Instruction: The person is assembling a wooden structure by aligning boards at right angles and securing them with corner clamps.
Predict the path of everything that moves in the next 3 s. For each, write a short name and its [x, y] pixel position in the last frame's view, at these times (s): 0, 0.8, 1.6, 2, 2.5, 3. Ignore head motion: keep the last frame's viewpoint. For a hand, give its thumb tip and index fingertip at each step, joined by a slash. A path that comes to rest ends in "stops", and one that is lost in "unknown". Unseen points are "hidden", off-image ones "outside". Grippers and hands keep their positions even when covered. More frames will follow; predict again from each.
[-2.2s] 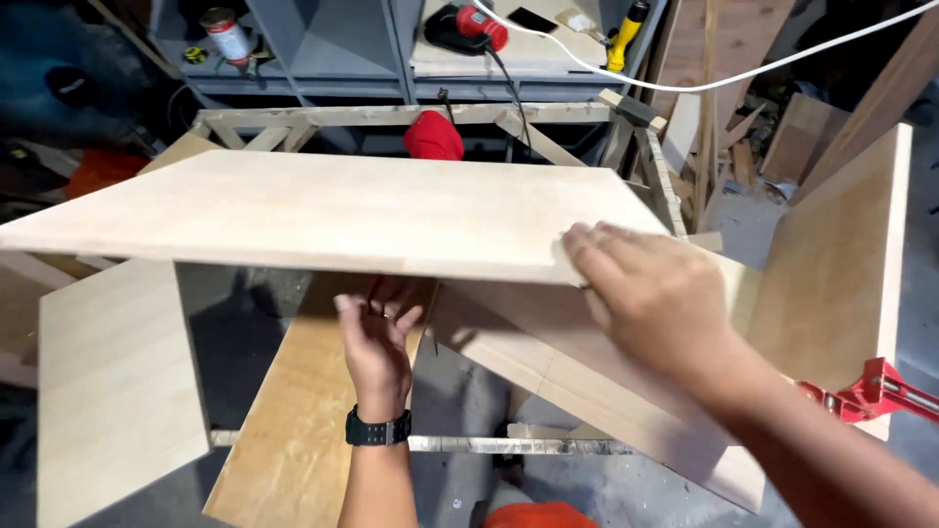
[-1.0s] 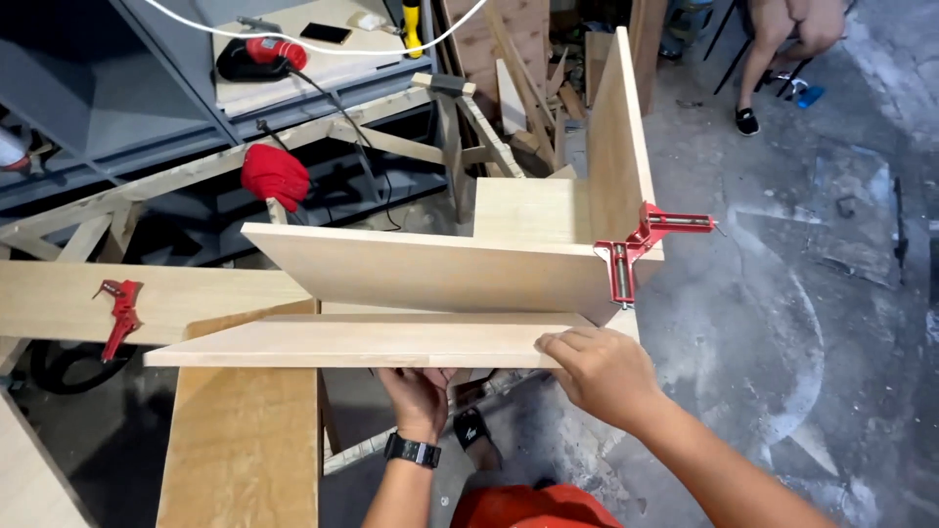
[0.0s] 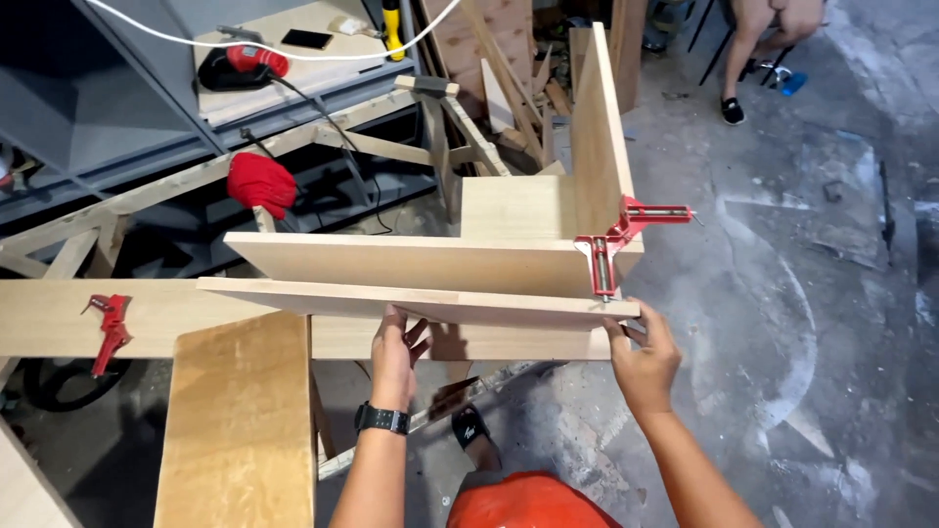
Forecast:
pale pinkish plywood panel: [425, 311] [433, 319] [430, 374] [441, 386] [432, 388] [458, 399]
left hand: [392, 311]/[404, 305] [298, 310]/[296, 309] [232, 389]/[239, 374] [292, 377]/[293, 382] [303, 305]/[301, 307] [269, 317]/[280, 324]
right hand: [608, 321]/[634, 300] [610, 321]/[621, 300] [639, 433]/[629, 400] [579, 422]/[600, 418] [592, 414]/[595, 445] [602, 414]/[600, 447]

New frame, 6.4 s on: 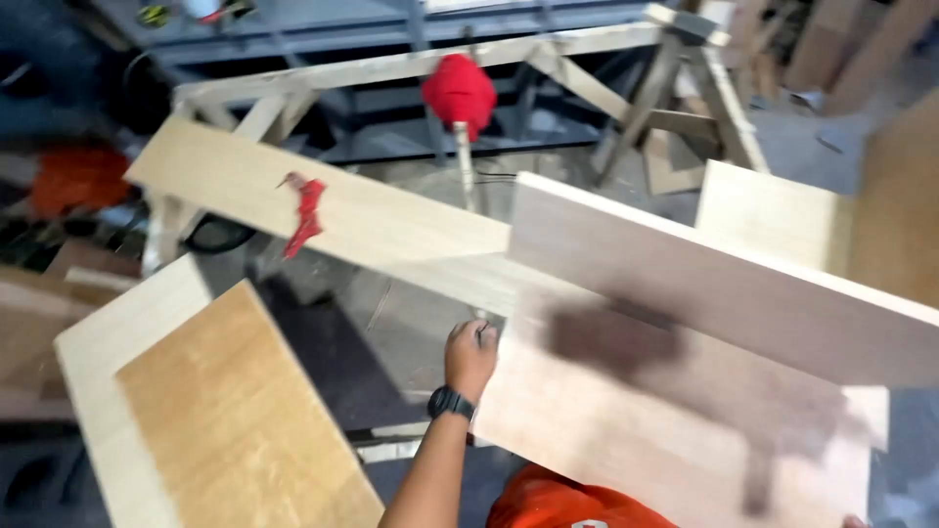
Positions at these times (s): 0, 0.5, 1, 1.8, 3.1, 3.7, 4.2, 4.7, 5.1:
pale pinkish plywood panel: [675, 418] [634, 407] [633, 396] [632, 390] [631, 390] [632, 386] [640, 396] [644, 397] [665, 401]
left hand: [492, 330]/[485, 324] [525, 278]/[513, 272] [522, 276]/[499, 263] [515, 271]/[495, 262] [516, 270]/[498, 262] [517, 268]/[498, 261] [520, 266]/[504, 262] [524, 265]/[511, 276] [532, 291]/[505, 270]

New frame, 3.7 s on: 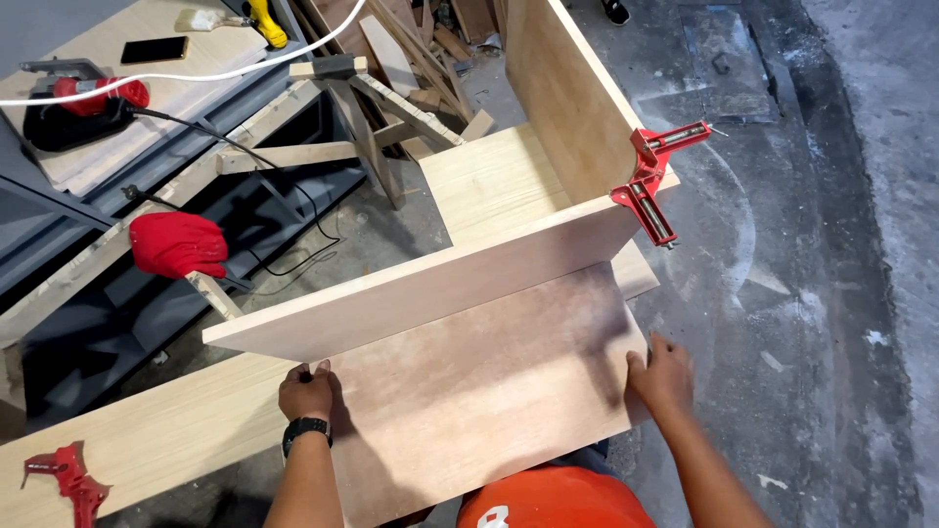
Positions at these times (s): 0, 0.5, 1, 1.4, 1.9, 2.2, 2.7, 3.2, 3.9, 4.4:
pale pinkish plywood panel: [477, 384] [486, 388] [489, 387] [494, 385] [564, 410] [626, 402] [547, 457] outside outside outside
left hand: [327, 362]/[309, 367] [324, 362]/[312, 367] [325, 360]/[322, 376] [336, 385]/[306, 381] [420, 457]/[386, 445] [486, 480]/[446, 453] outside outside outside outside
right hand: [631, 354]/[653, 333] [565, 453]/[529, 412] [570, 437]/[529, 404] [569, 432]/[532, 414] [655, 423]/[608, 423] [701, 404]/[661, 408] [665, 446]/[621, 430] outside outside outside

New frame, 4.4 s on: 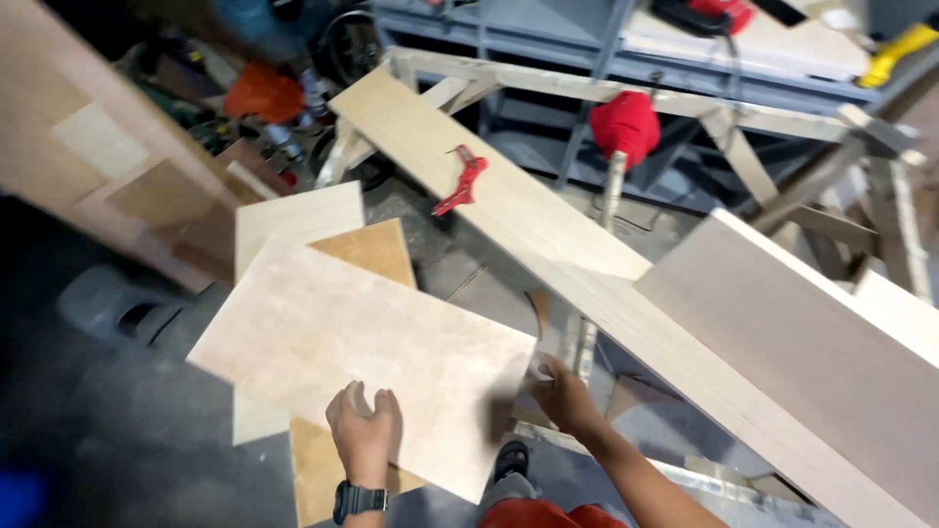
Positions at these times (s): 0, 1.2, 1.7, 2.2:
left hand: [380, 392]/[359, 383] outside unknown
right hand: [532, 383]/[533, 359] outside outside outside

